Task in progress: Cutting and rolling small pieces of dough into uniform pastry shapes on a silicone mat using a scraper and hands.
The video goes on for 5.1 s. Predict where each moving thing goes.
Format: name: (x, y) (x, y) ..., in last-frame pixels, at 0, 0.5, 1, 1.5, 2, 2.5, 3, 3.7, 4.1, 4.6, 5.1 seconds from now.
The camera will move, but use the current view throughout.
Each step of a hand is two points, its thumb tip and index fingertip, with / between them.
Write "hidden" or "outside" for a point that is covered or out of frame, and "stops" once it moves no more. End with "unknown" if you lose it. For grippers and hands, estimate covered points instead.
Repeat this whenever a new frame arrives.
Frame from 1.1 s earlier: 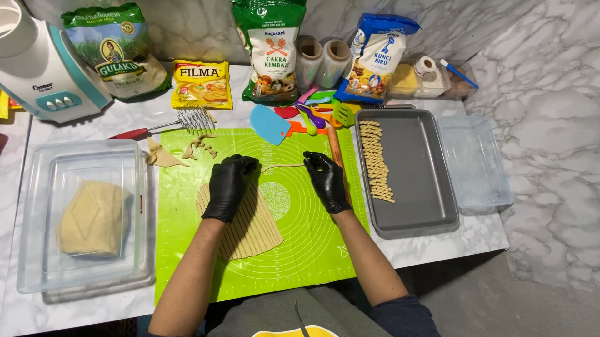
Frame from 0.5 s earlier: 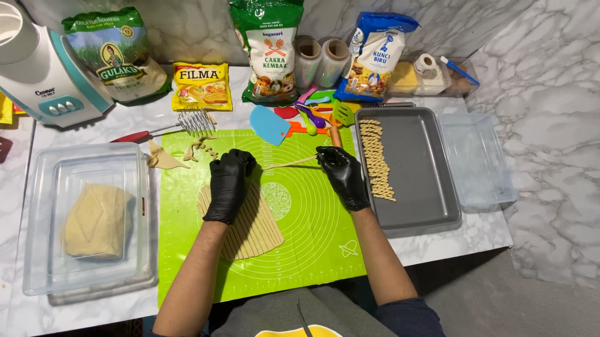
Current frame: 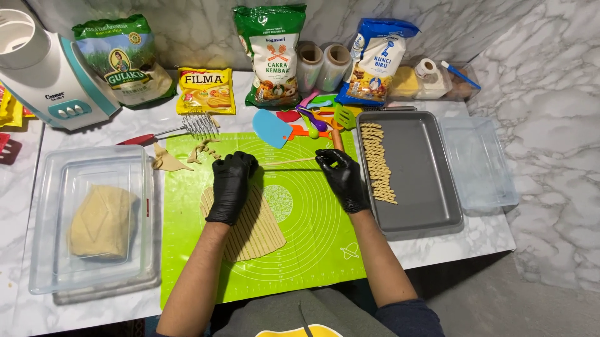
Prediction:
thin dough strip: (286, 162) (281, 164) (278, 183) (283, 168) (279, 169) (282, 172) (280, 168) (278, 174) (282, 173) (284, 169) (286, 166)
left hand: (254, 167)/(254, 167) (275, 190)/(265, 165) (266, 168)/(268, 145) (258, 169)/(255, 168) (272, 186)/(261, 163) (262, 168)/(263, 155) (259, 180)/(255, 173) (258, 165)/(259, 147) (254, 162)/(252, 159) (280, 157)/(282, 152) (288, 159)/(292, 157)
right hand: (314, 158)/(315, 149) (289, 168)/(291, 145) (289, 207)/(287, 181) (303, 170)/(309, 170) (291, 175)/(291, 151) (303, 188)/(300, 179) (302, 163)/(301, 157) (301, 196)/(296, 181) (306, 180)/(308, 177) (296, 167)/(291, 162) (285, 161)/(290, 157)

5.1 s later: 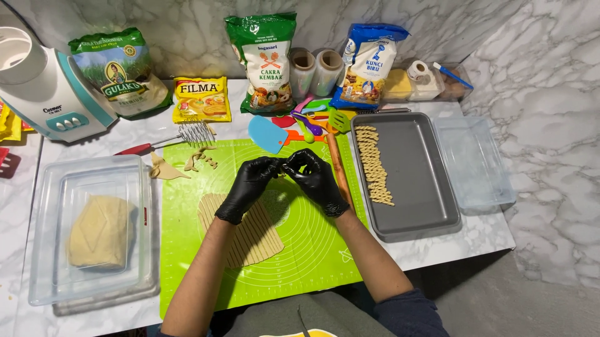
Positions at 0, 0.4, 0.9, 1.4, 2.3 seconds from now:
left hand: (283, 165)/(288, 163) (272, 164)/(272, 156) (266, 171)/(269, 164) (266, 174)/(269, 163) (262, 175)/(263, 170)
right hand: (281, 167)/(285, 162) (272, 175)/(274, 156) (289, 170)/(286, 165) (289, 169)/(288, 164) (288, 161)/(285, 159)

